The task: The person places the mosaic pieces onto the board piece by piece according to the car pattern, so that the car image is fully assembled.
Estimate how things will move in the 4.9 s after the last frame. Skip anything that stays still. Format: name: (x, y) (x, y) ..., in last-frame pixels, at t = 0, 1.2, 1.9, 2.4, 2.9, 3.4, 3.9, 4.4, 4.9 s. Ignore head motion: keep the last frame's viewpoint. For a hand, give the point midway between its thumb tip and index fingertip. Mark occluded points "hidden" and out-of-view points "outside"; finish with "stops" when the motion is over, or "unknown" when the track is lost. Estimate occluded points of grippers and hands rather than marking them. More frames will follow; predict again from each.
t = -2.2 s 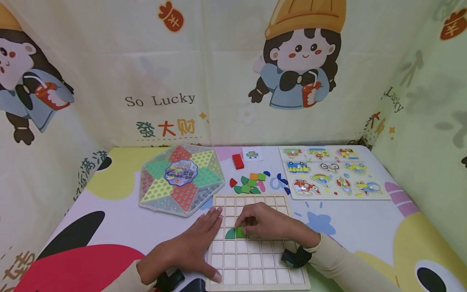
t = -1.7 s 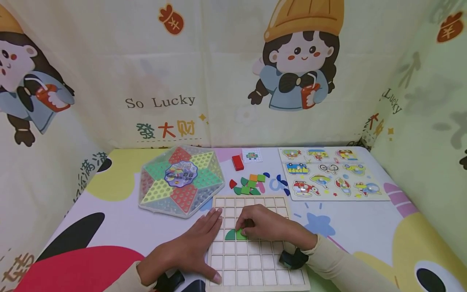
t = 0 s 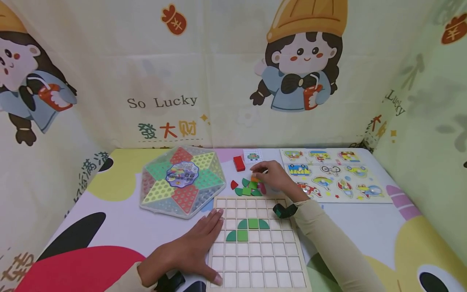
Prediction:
orange square tile: (255, 178) (254, 178) (255, 179) (257, 183) (256, 189) (256, 203) (255, 216) (253, 230) (254, 234)
right hand: (253, 174) (254, 179) (255, 178) (255, 182) (256, 189) (255, 203) (254, 216) (251, 230) (251, 236)

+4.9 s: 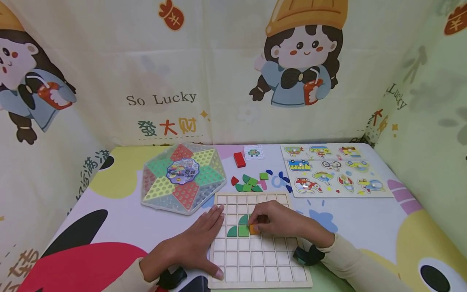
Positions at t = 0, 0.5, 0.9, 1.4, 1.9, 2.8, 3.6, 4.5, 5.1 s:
red quarter-circle tile: (234, 180) (234, 180) (234, 180) (234, 180) (234, 180) (234, 182) (235, 182) (253, 184) (262, 207)
right hand: (251, 231) (251, 230) (256, 206) (261, 187) (241, 181) (231, 182) (233, 184) (254, 184) (260, 208)

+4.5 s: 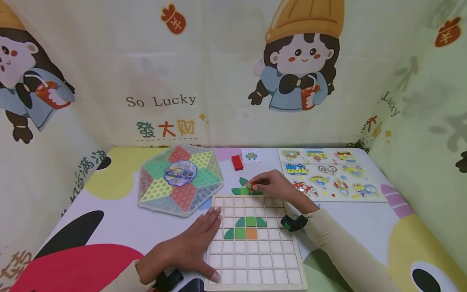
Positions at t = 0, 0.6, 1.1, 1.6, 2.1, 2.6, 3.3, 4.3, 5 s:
red quarter-circle tile: (250, 187) (260, 209) (264, 226) (264, 231) (263, 233) stops
right hand: (252, 186) (258, 210) (262, 227) (263, 232) (261, 236) (258, 234) (263, 219) (262, 192) (255, 191)

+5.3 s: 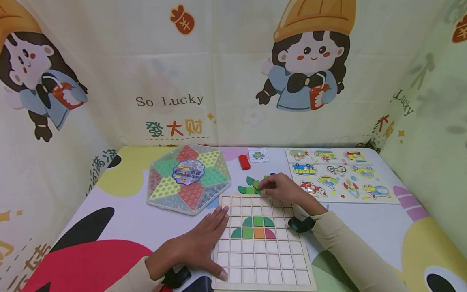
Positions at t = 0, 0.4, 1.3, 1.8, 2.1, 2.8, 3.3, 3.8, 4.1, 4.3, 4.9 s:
dark green quarter-circle tile: (260, 191) (259, 190) (261, 184) (267, 188) (269, 193) (275, 210) (278, 222) (280, 233) stops
right hand: (261, 192) (259, 193) (260, 187) (265, 191) (269, 195) (275, 211) (277, 223) (278, 233) stops

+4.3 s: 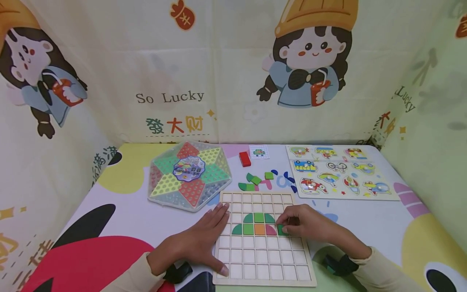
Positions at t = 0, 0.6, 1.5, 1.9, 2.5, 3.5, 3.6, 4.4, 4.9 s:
dark green quarter-circle tile: (250, 177) (250, 177) (250, 177) (250, 177) (250, 177) (249, 177) (249, 177) (252, 174) (249, 195)
right hand: (281, 230) (280, 230) (264, 201) (258, 191) (251, 178) (246, 178) (245, 179) (249, 174) (246, 196)

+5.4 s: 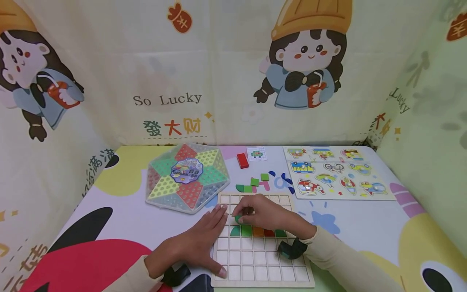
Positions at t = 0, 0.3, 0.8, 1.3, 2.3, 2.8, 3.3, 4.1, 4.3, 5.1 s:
dark green quarter-circle tile: (239, 219) (235, 230) (233, 242) stops
right hand: (236, 221) (233, 233) (230, 244) (232, 244) (232, 224) (246, 198) (261, 178) (262, 177) (264, 178) (263, 181)

